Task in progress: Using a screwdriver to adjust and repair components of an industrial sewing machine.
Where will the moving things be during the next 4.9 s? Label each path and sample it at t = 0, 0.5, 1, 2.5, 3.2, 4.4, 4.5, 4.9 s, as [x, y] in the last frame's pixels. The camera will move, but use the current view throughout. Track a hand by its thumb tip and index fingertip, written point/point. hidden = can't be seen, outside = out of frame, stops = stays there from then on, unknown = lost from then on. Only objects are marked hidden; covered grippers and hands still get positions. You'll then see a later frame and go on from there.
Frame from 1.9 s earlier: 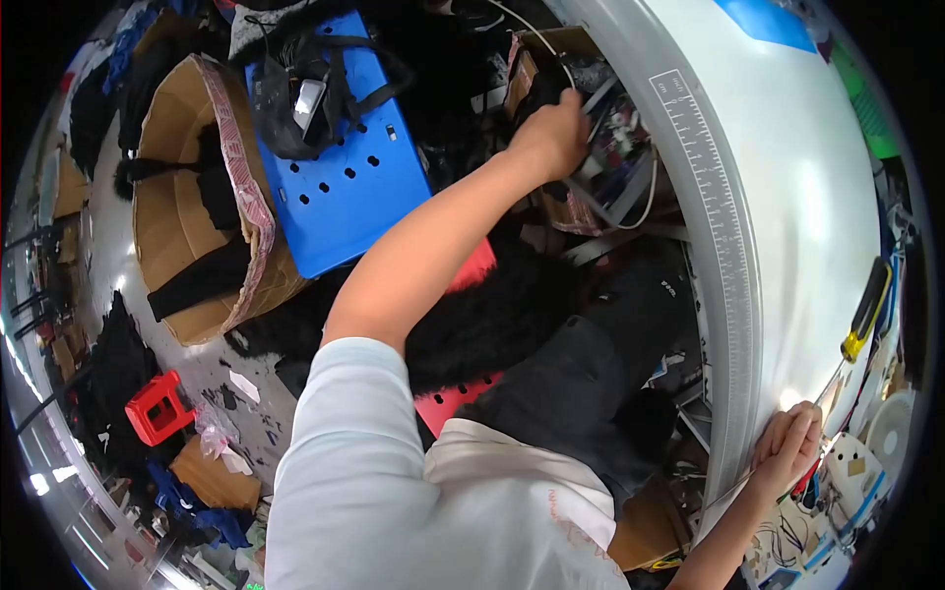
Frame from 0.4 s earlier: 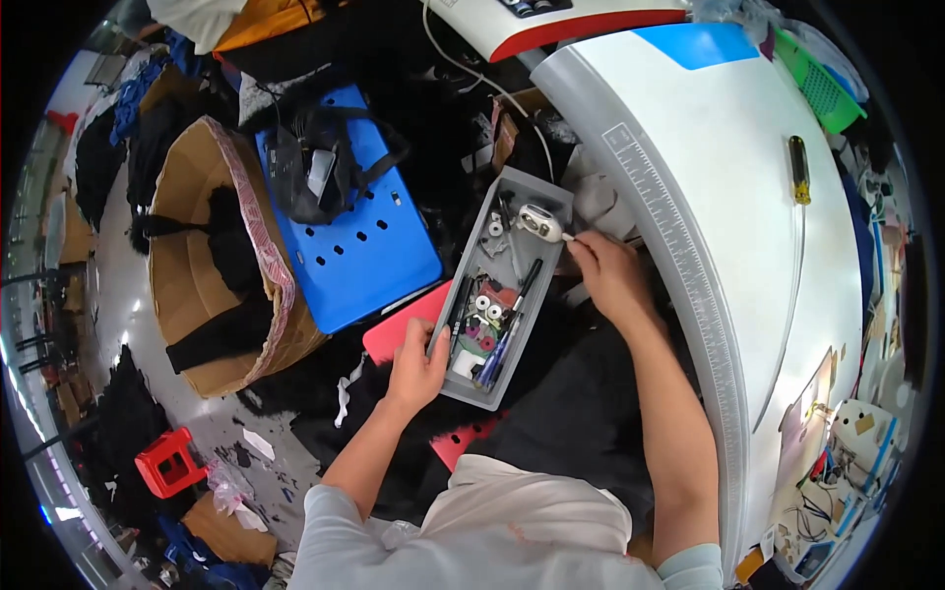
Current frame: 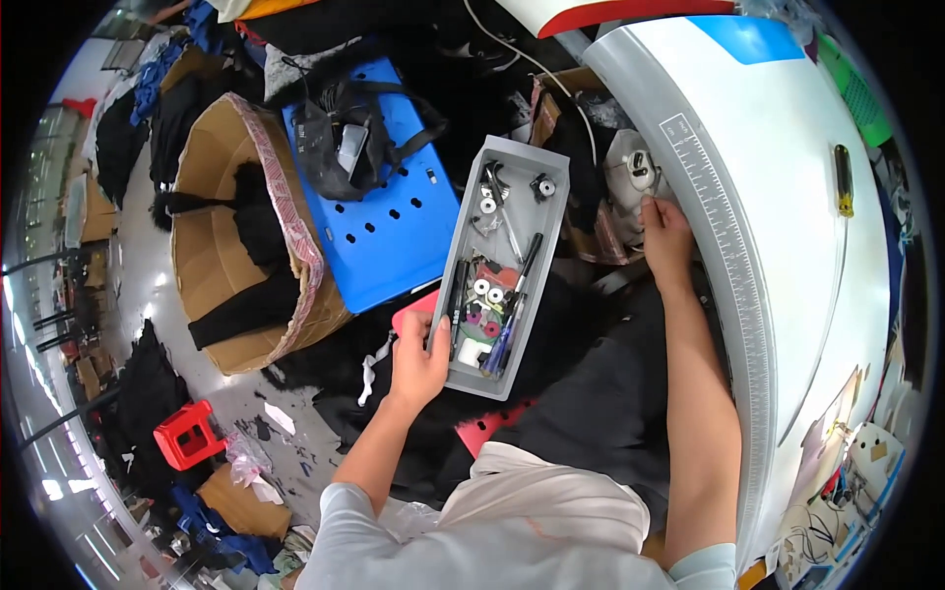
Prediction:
gray plastic parts tray: [499, 268] [510, 276] [513, 291] [709, 210] [711, 167] [745, 102] stops
left hand: [445, 322]/[435, 325] [437, 346]/[428, 347] [414, 355]/[403, 360] [658, 219]/[627, 218] [657, 158]/[620, 163] outside outside outside
right hand: [642, 196]/[640, 202] [614, 223]/[615, 202] [609, 307]/[589, 290] [775, 156]/[780, 146] [794, 126]/[796, 117] [790, 340]/[795, 320] [792, 348]/[800, 329] [791, 353]/[802, 335]

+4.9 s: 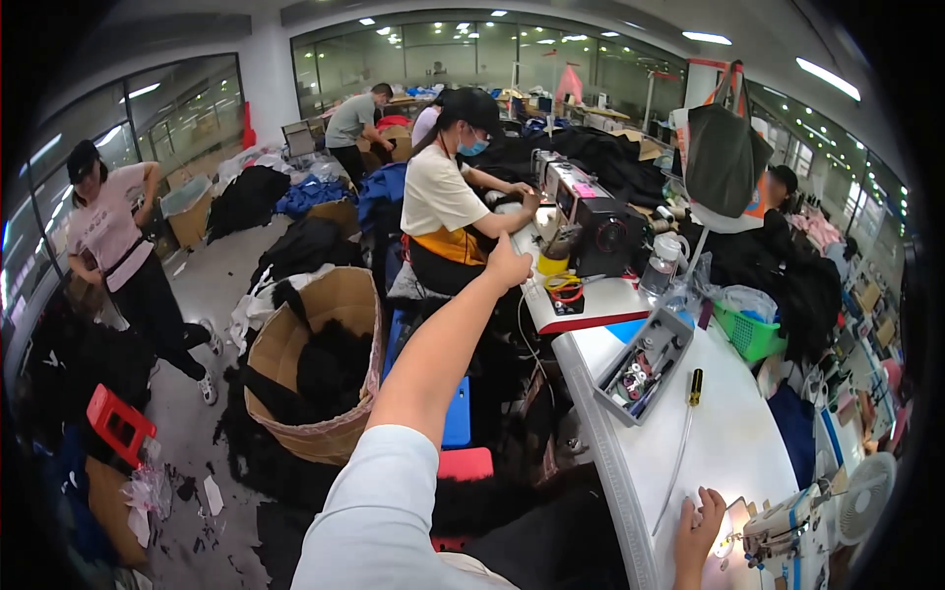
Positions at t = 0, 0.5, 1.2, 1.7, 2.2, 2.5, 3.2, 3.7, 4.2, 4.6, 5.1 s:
long screwdriver with black and yellow handle: [685, 438] [685, 438] [693, 431] [767, 447] [805, 373] [789, 458] [795, 470] [789, 485] [782, 485] [807, 376] [833, 440]
left hand: [528, 259]/[503, 235] [509, 241]/[508, 239] [682, 437]/[670, 449] [743, 486]/[747, 486] [724, 450]/[724, 457] [746, 490]/[743, 495] [731, 502]/[729, 506] [758, 503]/[746, 510] [749, 508]/[744, 509] [714, 507]/[720, 504] [717, 531]/[728, 526]
right hand: [689, 505]/[699, 493] [653, 496]/[666, 490] [653, 499]/[646, 496] [773, 507]/[812, 478] [825, 385]/[807, 389] [842, 426]/[833, 428] [831, 411]/[838, 393] [859, 424]/[860, 402] [844, 409]/[836, 402] [783, 338]/[800, 325] [840, 438]/[846, 430]

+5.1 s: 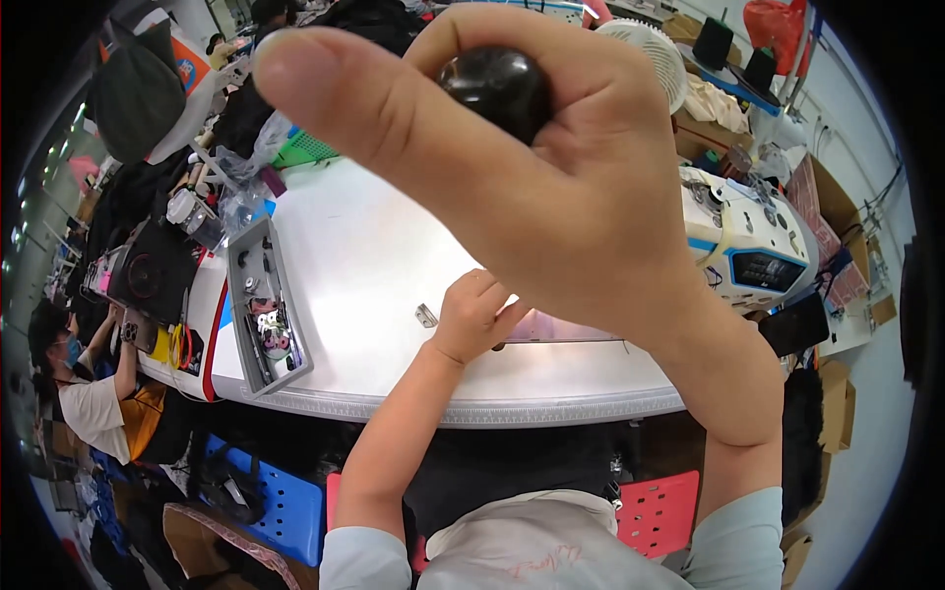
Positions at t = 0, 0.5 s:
long screwdriver with black and yellow handle: [498, 97] [459, 96]
left hand: [522, 293]/[525, 280] [539, 292]/[537, 256]
right hand: [423, 117]/[436, 79] [524, 96]/[514, 107]

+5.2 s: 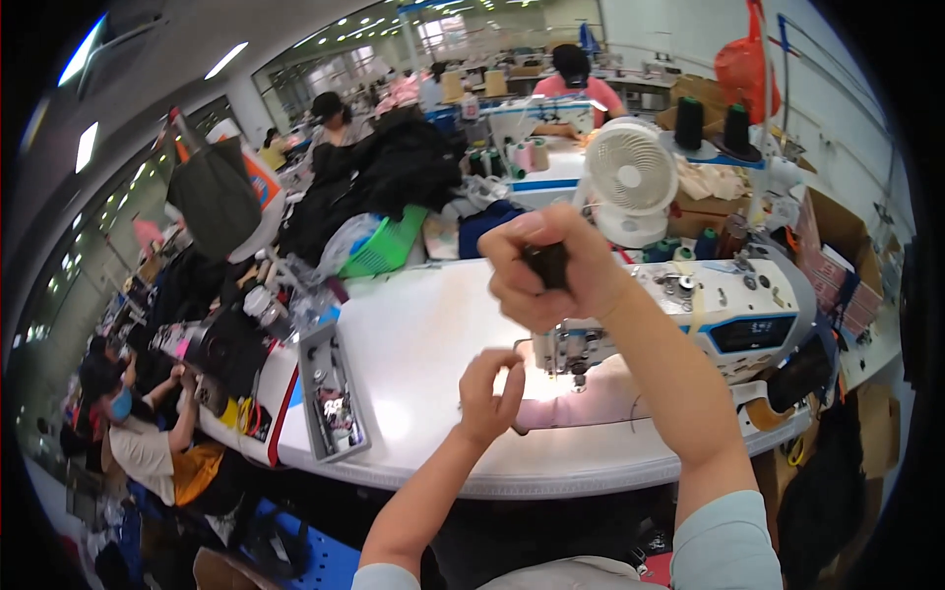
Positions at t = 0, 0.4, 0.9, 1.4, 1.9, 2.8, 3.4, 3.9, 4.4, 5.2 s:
long screwdriver with black and yellow handle: [546, 271] [567, 304] [576, 306] [557, 291] [547, 332] [552, 328] [546, 323] [568, 300] [582, 314] [584, 320]
left hand: [516, 366]/[516, 358] [566, 316]/[576, 317] [583, 319]/[581, 322] [564, 316]/[564, 312] [556, 323]/[561, 317] [567, 333]/[550, 325] [557, 322]/[559, 311] [586, 314]/[558, 312] [594, 325]/[567, 326] [582, 342]/[570, 329]
right hand: [524, 216]/[544, 284] [561, 196]/[581, 270] [580, 185]/[567, 202] [531, 191]/[549, 238] [516, 190]/[529, 261] [542, 160]/[517, 233] [513, 199]/[508, 243] [578, 397]/[581, 372] [577, 363]/[586, 350] [567, 386]/[572, 369]

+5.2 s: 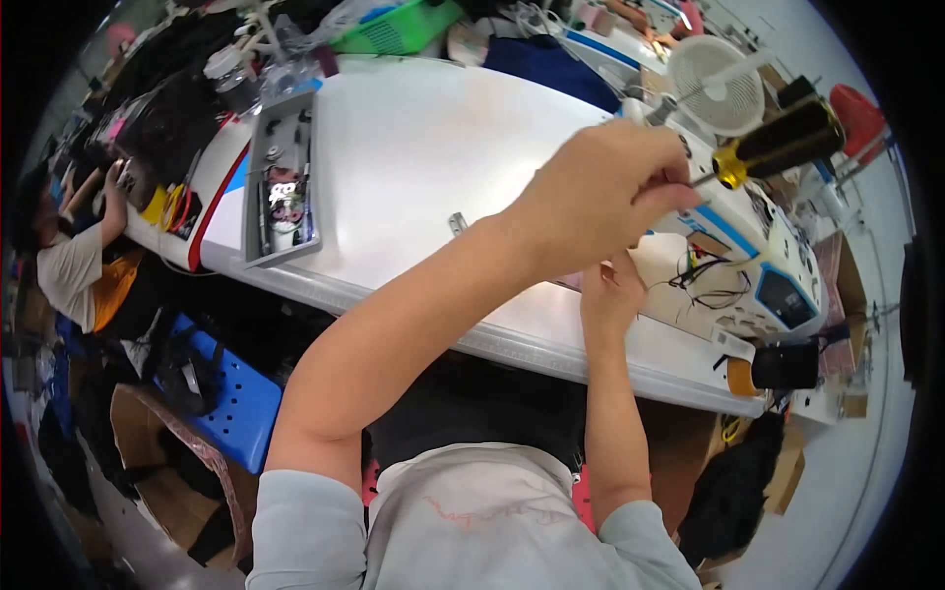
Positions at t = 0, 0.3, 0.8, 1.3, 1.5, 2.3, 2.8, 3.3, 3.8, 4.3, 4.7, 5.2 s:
long screwdriver with black and yellow handle: [700, 181] [696, 176] [700, 171] [693, 158] [697, 154] [697, 155] [696, 148] [652, 119] [485, 139] [358, 232] [380, 270] [537, 336]
left hand: [687, 203]/[676, 182] [686, 199]/[680, 179] [691, 195]/[679, 180] [696, 191]/[669, 169] [692, 185]/[666, 173] [687, 191]/[663, 174] [690, 173]/[664, 158] [662, 149]/[639, 147] [511, 131]/[509, 135] [344, 207]/[353, 211] [340, 257]/[354, 256] [562, 338]/[551, 318]
right hand: [591, 246]/[601, 231] [593, 248]/[600, 241] [600, 250]/[606, 239] [600, 246]/[607, 236] [598, 249]/[604, 238] [601, 246]/[607, 242] [595, 243]/[601, 238] [597, 245]/[600, 235] [585, 249]/[593, 248] [584, 251]/[590, 249] [628, 269]/[634, 266] [607, 327]/[619, 298]

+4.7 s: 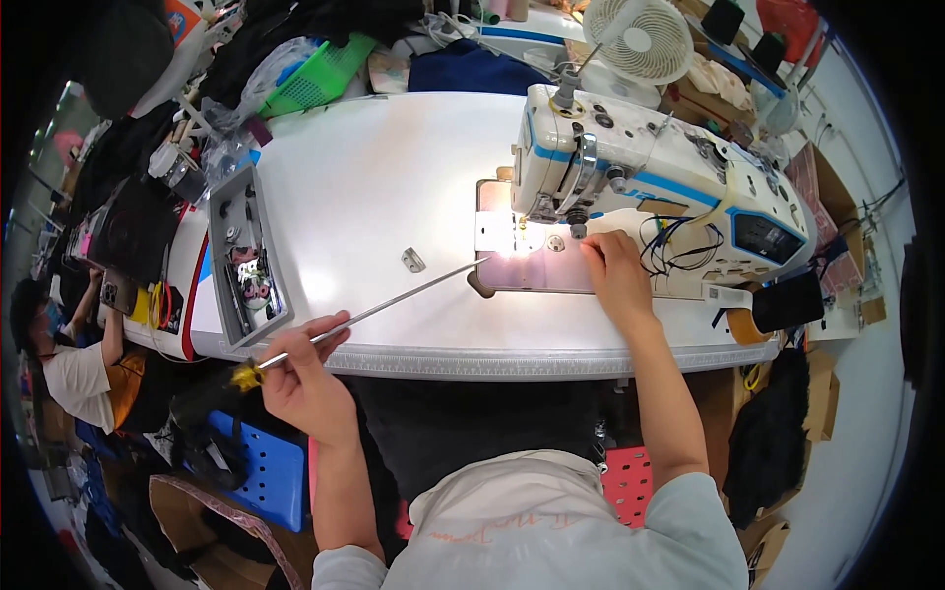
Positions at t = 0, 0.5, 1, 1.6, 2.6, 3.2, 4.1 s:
long screwdriver with black and yellow handle: [332, 332] [489, 355] [567, 343] [612, 318] [639, 269] [598, 253] [528, 410]
left hand: [292, 331]/[307, 325] [518, 349]/[496, 335] [569, 356]/[573, 340] [553, 285]/[549, 264] [556, 255]/[548, 249] [526, 237]/[522, 230] [543, 298]/[540, 285]
right hand: [587, 250]/[593, 246] [574, 319]/[577, 287] [601, 423]/[607, 396] [650, 385]/[657, 356] [714, 304]/[699, 288] [556, 285]/[561, 265] [506, 509]/[509, 485]

